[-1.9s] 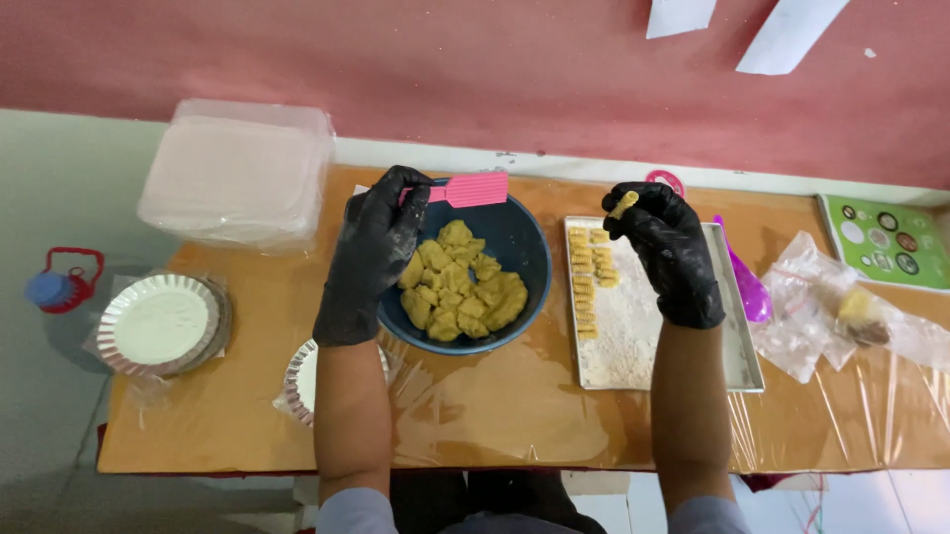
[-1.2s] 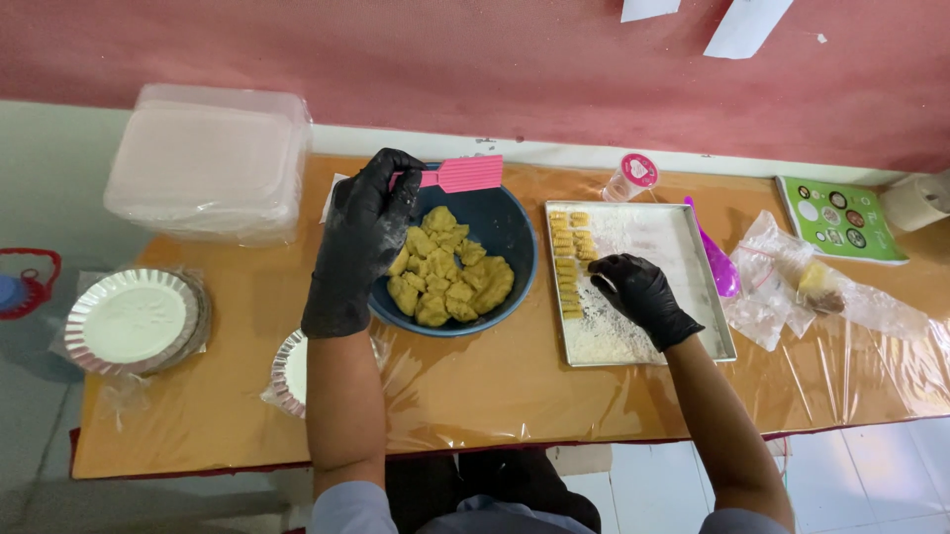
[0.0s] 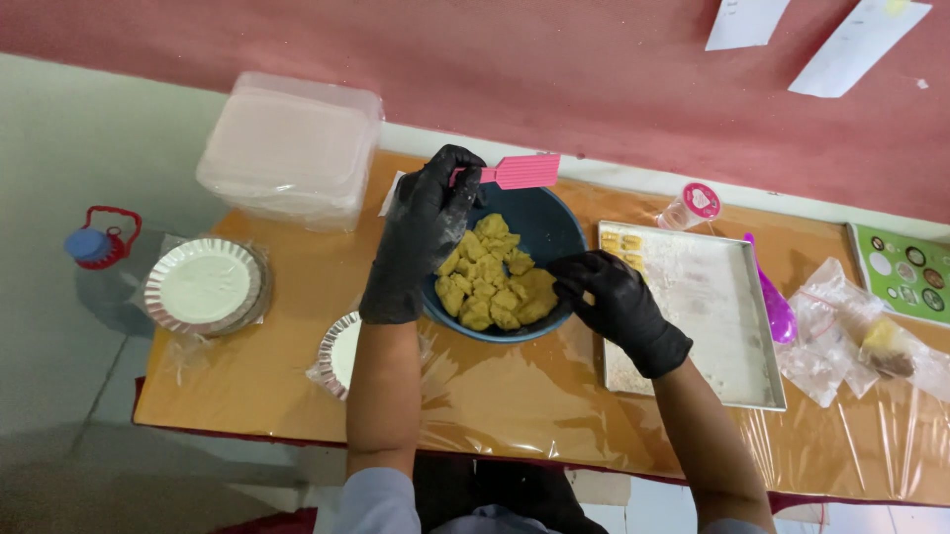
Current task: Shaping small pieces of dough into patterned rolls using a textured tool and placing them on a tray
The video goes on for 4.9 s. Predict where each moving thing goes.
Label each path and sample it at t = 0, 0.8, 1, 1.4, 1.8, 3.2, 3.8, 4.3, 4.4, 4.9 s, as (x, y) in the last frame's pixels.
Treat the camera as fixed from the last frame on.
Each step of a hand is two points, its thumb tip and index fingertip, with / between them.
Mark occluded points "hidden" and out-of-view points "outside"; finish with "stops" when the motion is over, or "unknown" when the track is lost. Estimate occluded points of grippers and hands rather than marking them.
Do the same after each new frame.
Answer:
pink ridged plastic paddle: (518, 172) (505, 165) (500, 170) (504, 196) (537, 198) (534, 201) (494, 177) (489, 192) (499, 191) (528, 200)
small piece of yellow dough: hidden (525, 265) (555, 233) (566, 208) (576, 202) (564, 200) (527, 164) (516, 158) (531, 169) (559, 202)
left hand: (476, 168)/(484, 175) (473, 158)/(475, 154) (476, 156)/(474, 154) (510, 182)/(506, 160) (582, 217)/(576, 175) (569, 199)/(569, 186) (532, 166)/(527, 152) (523, 157)/(512, 136) (539, 169)/(531, 149) (570, 211)/(565, 181)
right hand: (551, 284)/(551, 268) (521, 275)/(508, 249) (552, 245)/(551, 214) (561, 222)/(571, 185) (575, 211)/(587, 177) (564, 221)/(580, 193) (559, 232)/(569, 218) (564, 220)/(565, 187) (563, 217)/(572, 178) (568, 208)/(573, 188)

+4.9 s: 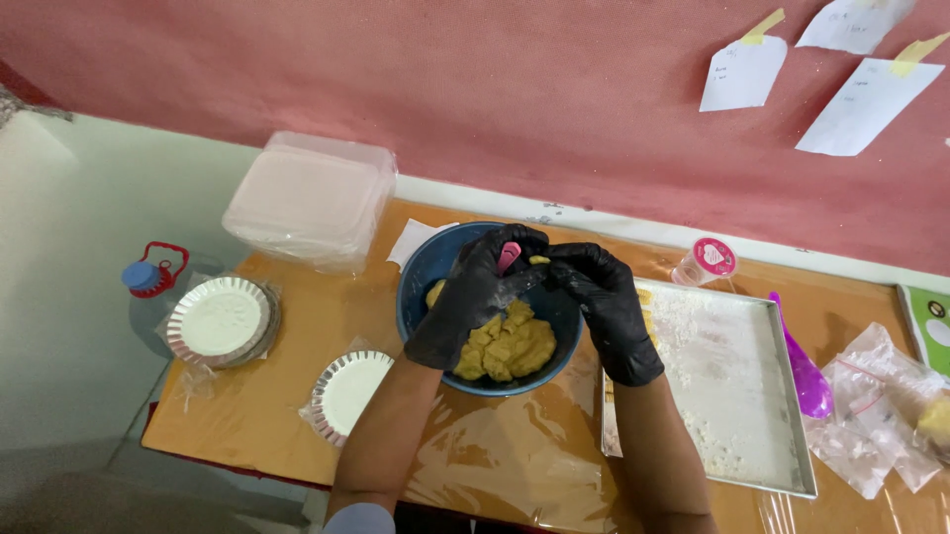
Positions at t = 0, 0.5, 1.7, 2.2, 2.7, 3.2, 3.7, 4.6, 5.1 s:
pink ridged plastic paddle: (508, 257) (494, 271) (504, 251) (499, 253) (506, 253) (543, 246) (572, 255) (569, 251) (576, 246)
small piece of yellow dough: (539, 260) (558, 250) (518, 263) (516, 262) (525, 263) (558, 251) (570, 264) (561, 263) (568, 258)
left hand: (549, 269)/(545, 239) (506, 226)/(515, 209) (482, 231)/(490, 216) (468, 229)/(484, 210) (482, 228)/(497, 204) (507, 235)/(516, 209) (562, 281)/(559, 257) (570, 274)/(562, 271) (564, 261)/(558, 272)
right hand: (548, 265)/(555, 246) (569, 250)/(563, 239) (517, 274)/(532, 258) (525, 276)/(543, 256) (520, 272)/(535, 254) (562, 257)/(582, 221) (589, 257)/(600, 223) (575, 253)/(586, 227) (592, 243)/(604, 215)

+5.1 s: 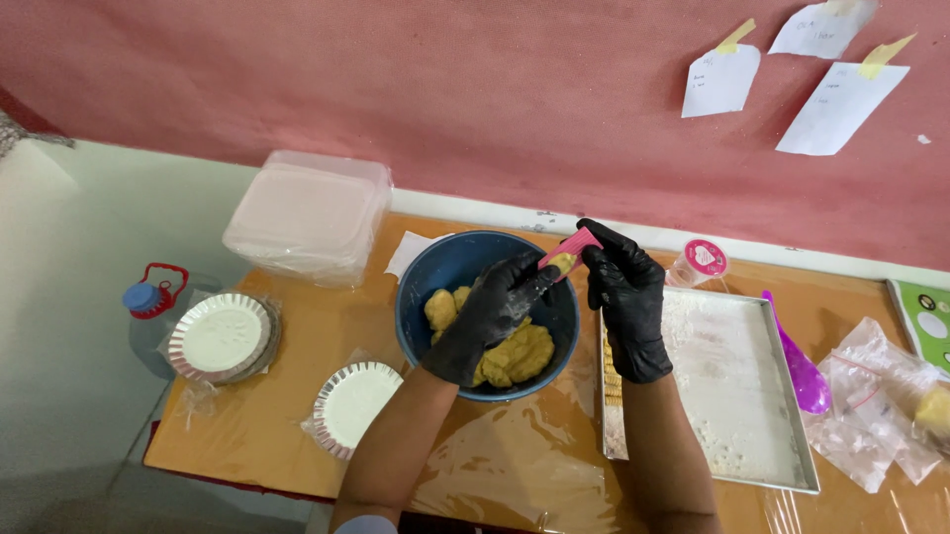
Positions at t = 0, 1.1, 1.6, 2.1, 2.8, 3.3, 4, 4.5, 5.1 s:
right hand: (584, 247)/(594, 220) (580, 247)/(590, 221) (567, 252)/(586, 216) (563, 256)/(591, 220) (574, 257)/(590, 225) (571, 255)/(579, 234) (562, 254)/(581, 222) (568, 252)/(579, 225) (563, 252)/(571, 241)

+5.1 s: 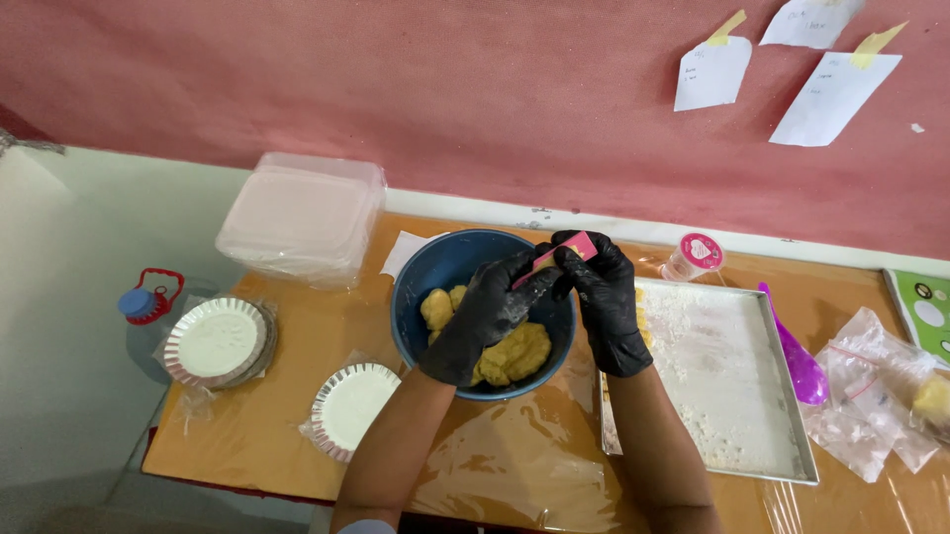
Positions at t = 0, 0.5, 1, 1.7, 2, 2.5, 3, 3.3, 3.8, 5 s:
right hand: (556, 249)/(564, 238) (555, 248)/(562, 238) (553, 258)/(563, 225) (557, 253)/(564, 234) (551, 247)/(554, 234) (563, 242)/(560, 241) (571, 234)/(563, 241) (580, 242)/(562, 235) (575, 239)/(563, 253) (568, 239)/(563, 240)

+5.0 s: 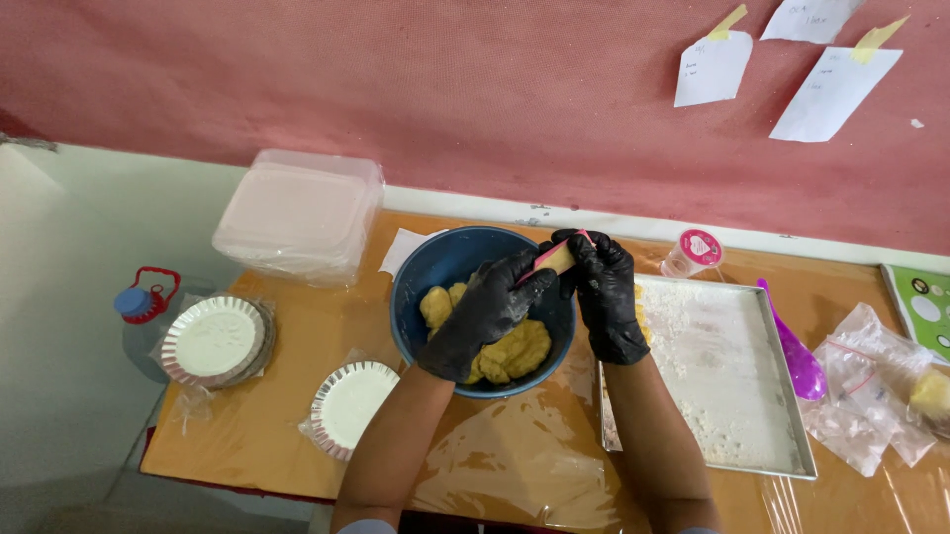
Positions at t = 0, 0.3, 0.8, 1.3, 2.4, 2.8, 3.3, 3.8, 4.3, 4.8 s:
pink ridged plastic paddle: (555, 258) (556, 258) (552, 248) (541, 252) (550, 252) (551, 254) (552, 255) (553, 258) (552, 254) (518, 236)
small piece of yellow dough: (558, 260) (560, 259) (555, 248) (547, 249) (553, 252) (554, 254) (555, 254) (557, 256) (555, 253) (521, 229)
left hand: (554, 270)/(545, 275) (550, 273)/(544, 276) (552, 269)/(550, 268) (547, 262)/(537, 256) (540, 256)/(539, 257) (544, 260)/(543, 261) (543, 258)/(542, 258) (546, 262)/(544, 262) (542, 257)/(540, 256) (514, 232)/(514, 232)
right hand: (568, 236)/(563, 237) (572, 233)/(566, 244) (568, 239)/(566, 228) (544, 254)/(549, 243) (575, 242)/(563, 232) (575, 240)/(563, 242) (576, 235)/(560, 233) (572, 238)/(560, 234) (582, 236)/(565, 228) (552, 251)/(528, 235)

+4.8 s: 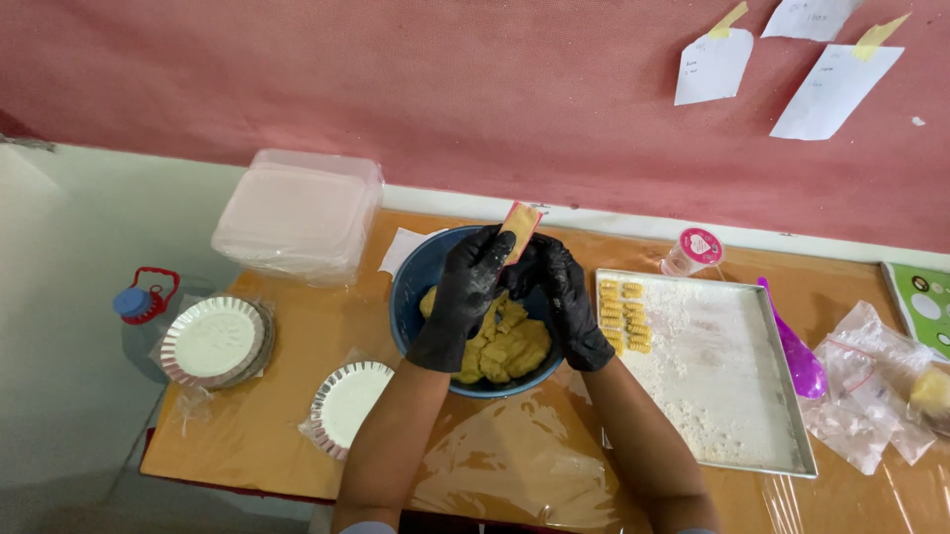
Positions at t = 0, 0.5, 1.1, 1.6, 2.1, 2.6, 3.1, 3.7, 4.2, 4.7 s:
pink ridged plastic paddle: (517, 234) (488, 235) (491, 231) (474, 228) (481, 223) (486, 225) (483, 223) (478, 225) stops
small piece of yellow dough: (520, 227) (489, 219) (489, 220) (469, 219) (476, 214) (482, 217) (478, 215) (473, 217) stops
left hand: (512, 231)/(513, 230) (490, 218)/(499, 212) (496, 234)/(491, 238) (497, 234)/(484, 254) (506, 231)/(493, 214) (510, 259)/(450, 174) (504, 250)/(452, 179) (493, 239)/(452, 183) stops
right hand: (550, 250)/(526, 233) (492, 282)/(490, 265) (496, 275)/(494, 261) (497, 273)/(494, 261) (503, 268)/(500, 259) (507, 267)/(506, 256) (507, 268)/(504, 259) (500, 271)/(498, 263) stops

